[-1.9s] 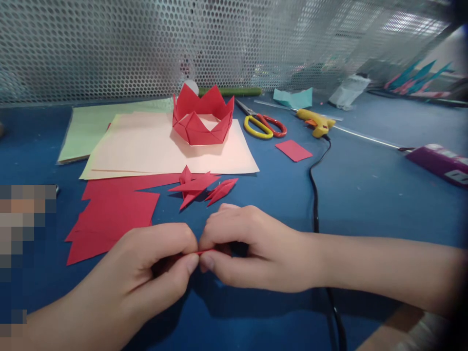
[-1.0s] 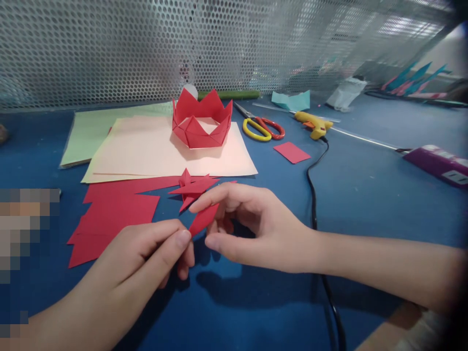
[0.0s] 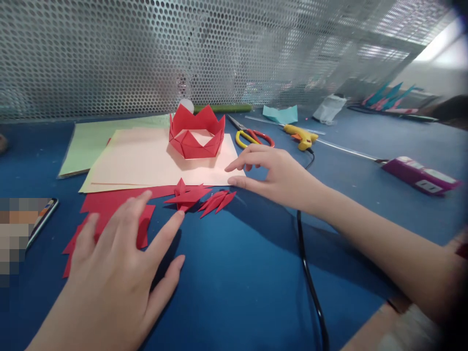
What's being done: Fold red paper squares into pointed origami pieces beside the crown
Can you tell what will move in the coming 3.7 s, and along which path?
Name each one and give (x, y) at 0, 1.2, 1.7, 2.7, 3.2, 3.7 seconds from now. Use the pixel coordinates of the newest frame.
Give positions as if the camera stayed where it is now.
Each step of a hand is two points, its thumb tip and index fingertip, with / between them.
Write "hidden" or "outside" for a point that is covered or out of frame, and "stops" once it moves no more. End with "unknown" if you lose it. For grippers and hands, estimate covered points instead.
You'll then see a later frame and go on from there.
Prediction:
red paper square: (112, 230) (211, 300) (191, 263) (196, 247) (193, 231) (196, 251)
left hand: (170, 254)/(177, 215) (197, 309)/(213, 271) unknown
right hand: (229, 180)/(228, 176) (216, 192)/(217, 201) (211, 337)/(206, 271) (217, 236)/(187, 238) (203, 254)/(198, 233) (202, 279)/(216, 261)

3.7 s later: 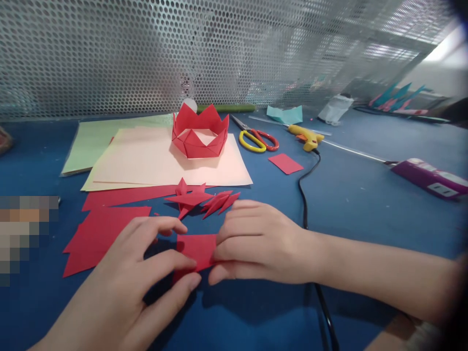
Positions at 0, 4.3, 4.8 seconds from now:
red paper square: (199, 253) (212, 259) (205, 246)
right hand: (205, 285)/(220, 264) (221, 234)/(225, 249) (204, 278)/(207, 278)

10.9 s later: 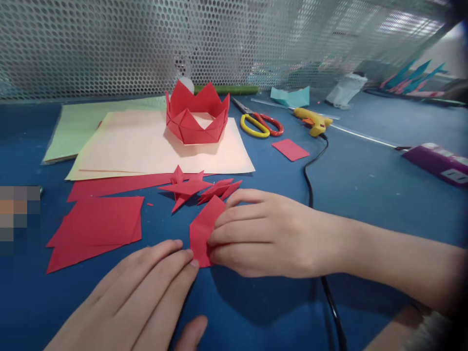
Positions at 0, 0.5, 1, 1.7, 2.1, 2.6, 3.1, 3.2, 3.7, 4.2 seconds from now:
right hand: (222, 255)/(216, 262) (216, 254)/(212, 259) (212, 264)/(215, 265) (209, 255)/(210, 262) (209, 241)/(217, 251) (211, 238)/(224, 245) (211, 239)/(228, 243) (213, 234)/(235, 238) (215, 231)/(239, 232) (214, 231)/(238, 228)

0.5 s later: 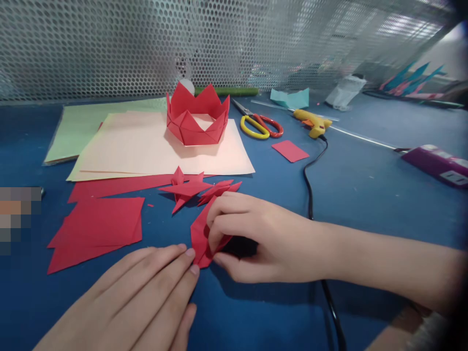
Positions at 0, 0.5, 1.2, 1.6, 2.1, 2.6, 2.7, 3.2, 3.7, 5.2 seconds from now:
red paper square: (205, 234) (206, 232) (205, 230) (206, 229) (207, 230) (209, 230) (209, 230) (211, 228) (212, 226) (223, 244)
right hand: (217, 255)/(213, 260) (213, 265)/(215, 266) (210, 256)/(211, 263) (210, 242)/(218, 252) (212, 239)/(225, 246) (211, 240)/(229, 244) (213, 235)/(235, 239) (216, 232)/(239, 234) (215, 232)/(238, 229) (207, 238)/(204, 237)

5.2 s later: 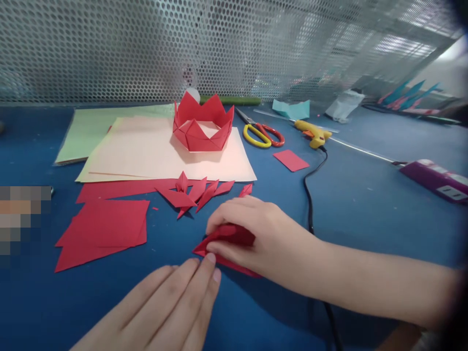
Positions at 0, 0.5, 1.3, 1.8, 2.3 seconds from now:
red paper square: (227, 248) (225, 247) (230, 259) (235, 257) (232, 253)
left hand: (202, 322)/(210, 272) (179, 313)/(212, 283) (187, 312)/(215, 279) (185, 312)/(217, 284) (181, 312)/(220, 285)
right hand: (212, 242)/(210, 241) (209, 240)/(196, 241) (216, 246)/(210, 250) (223, 244)/(218, 248) (231, 243)/(214, 243)

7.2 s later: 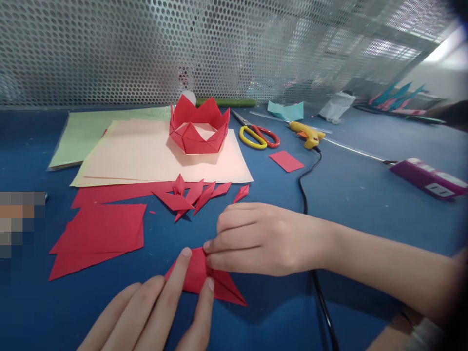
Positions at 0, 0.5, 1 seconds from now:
right hand: (219, 259)/(212, 263) (222, 313)/(222, 272) (227, 249)/(214, 250)

